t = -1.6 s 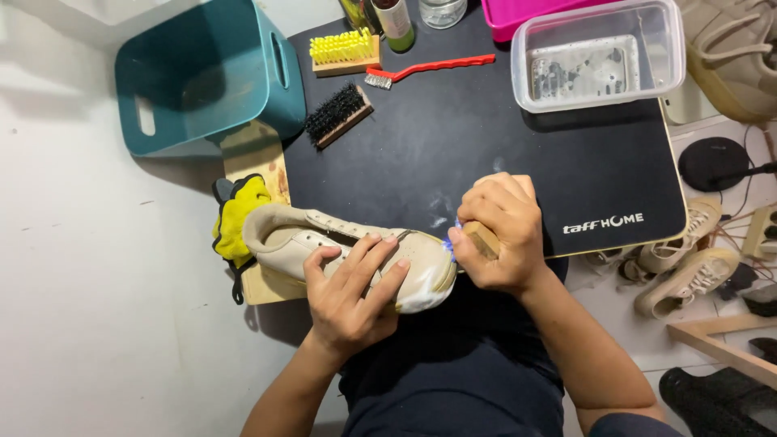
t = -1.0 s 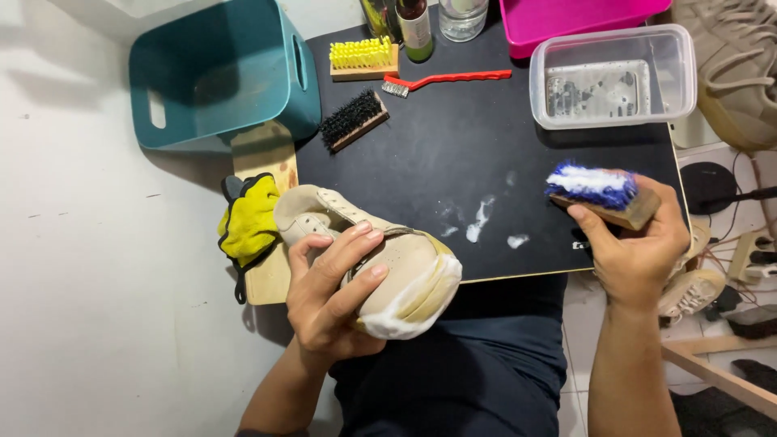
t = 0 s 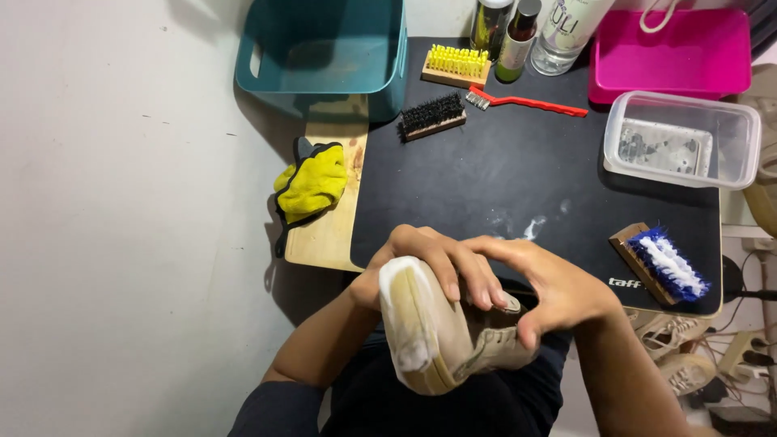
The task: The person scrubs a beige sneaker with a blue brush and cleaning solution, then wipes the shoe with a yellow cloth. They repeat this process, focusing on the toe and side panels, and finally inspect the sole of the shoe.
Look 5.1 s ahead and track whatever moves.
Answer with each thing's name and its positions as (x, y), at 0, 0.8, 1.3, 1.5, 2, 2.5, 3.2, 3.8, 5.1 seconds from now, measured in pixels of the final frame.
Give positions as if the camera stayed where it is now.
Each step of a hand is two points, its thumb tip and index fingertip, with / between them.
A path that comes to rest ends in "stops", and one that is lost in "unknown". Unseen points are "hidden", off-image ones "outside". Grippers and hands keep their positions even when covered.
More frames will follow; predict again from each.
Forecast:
beige sneaker: (447, 325) (454, 233) (450, 252) (452, 256) (434, 273) (438, 281) (495, 270) (485, 242) (488, 260)
yellow and grey cloth: (311, 185) (313, 171) (413, 205) (410, 206) (359, 247) (359, 245) (440, 208) (400, 192) (415, 198)
left hand: (413, 297)/(454, 305) (326, 176)/(330, 161) (416, 212)/(427, 199) (400, 216)/(404, 196) (341, 257)/(335, 248) (318, 240)/(335, 248) (440, 248)/(460, 219) (357, 178)/(363, 205) (435, 192)/(429, 185)
right hand: (530, 340)/(447, 253) (466, 254)/(459, 205) (441, 262)/(474, 233) (453, 269)/(460, 213) (450, 288)/(458, 242) (459, 302)/(477, 246) (493, 287)/(513, 227) (485, 272)/(495, 205) (475, 281)/(494, 213)

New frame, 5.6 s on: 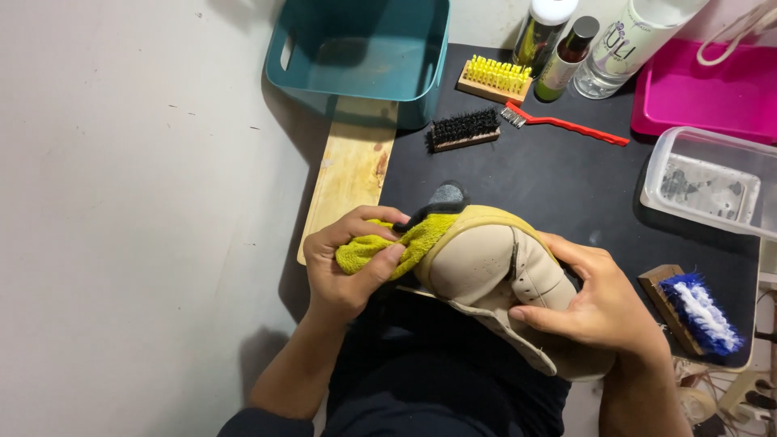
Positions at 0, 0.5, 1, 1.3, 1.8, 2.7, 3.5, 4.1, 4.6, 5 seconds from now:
beige sneaker: (510, 282) (485, 271) (468, 282) (466, 292) (456, 288) (456, 289) (454, 282) stops
yellow and grey cloth: (395, 240) (369, 239) (383, 217) (388, 232) (362, 238) (373, 233) (347, 257) (376, 249) (362, 260) (348, 258)
left hand: (399, 250)/(395, 244) (383, 240)/(378, 226) (403, 212)/(394, 210) (411, 235)/(404, 228) (369, 245)/(369, 236) (375, 238)/(376, 237) (343, 247)/(343, 241) (357, 251)/(372, 233) (338, 268)/(357, 249) (345, 247)/(345, 243)
right hand: (511, 314)/(511, 237) (486, 295)/(473, 225) (474, 306)/(473, 224) (475, 318)/(469, 237) (463, 305)/(451, 242) (454, 297)/(453, 235) (452, 292)/(450, 237) stops

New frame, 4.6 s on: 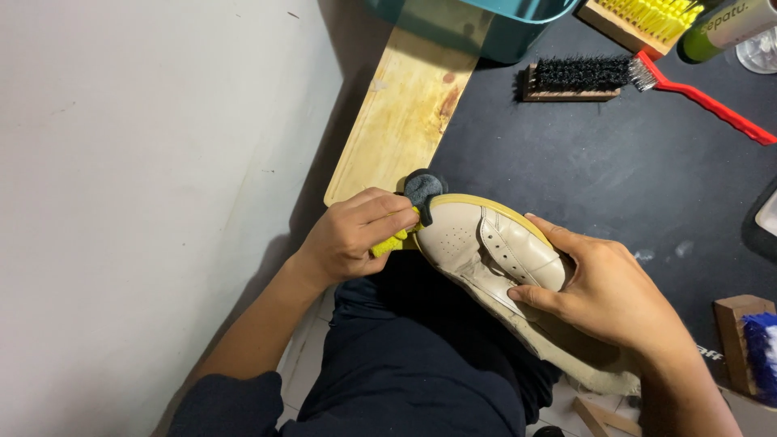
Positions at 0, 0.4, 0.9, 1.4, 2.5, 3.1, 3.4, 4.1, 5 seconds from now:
beige sneaker: (517, 282) (522, 278) (525, 282) (538, 289) (591, 360) (584, 326) (582, 333) (607, 356) (606, 376)
yellow and grey cloth: (403, 223) (391, 223) (450, 192) (402, 179) (484, 307) (431, 160) (426, 167) stops
left hand: (381, 235)/(412, 220) (402, 218)/(402, 213) (443, 197)/(470, 197) (403, 137)/(409, 139) outside/(551, 408) (472, 172)/(462, 147) (457, 284)/(496, 245) outside outside/(613, 356)
right hand: (516, 297)/(523, 219) (520, 292)/(522, 220) (522, 294)/(522, 221) (536, 310)/(566, 237) (610, 388)/(656, 361) (616, 363)/(636, 356) (610, 367)/(637, 364) (572, 372)/(626, 388) (607, 385)/(659, 403)

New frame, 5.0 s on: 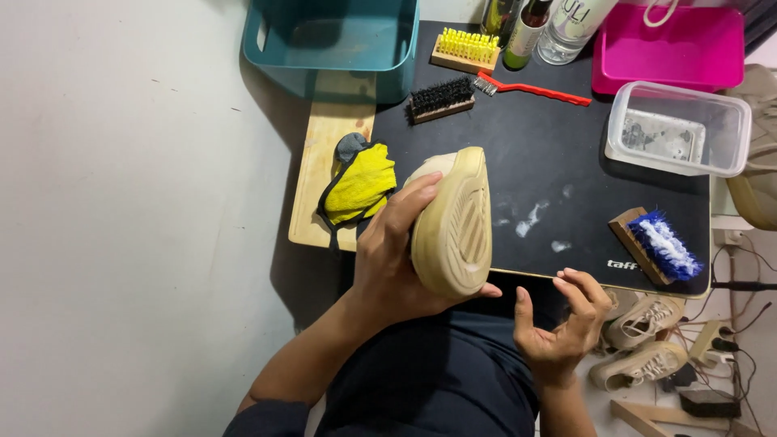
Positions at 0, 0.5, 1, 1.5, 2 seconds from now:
beige sneaker: (449, 221) (483, 210) (487, 215) (483, 208) (477, 209)
left hand: (498, 298)/(430, 193) (546, 274)/(481, 169) (547, 276)/(484, 170) (542, 269)/(478, 161) (536, 271)/(469, 164)
right hand: (525, 286)/(559, 280) (523, 301)/(554, 297) (514, 311)/(547, 306) (513, 308)/(543, 305) (506, 308)/(534, 302)

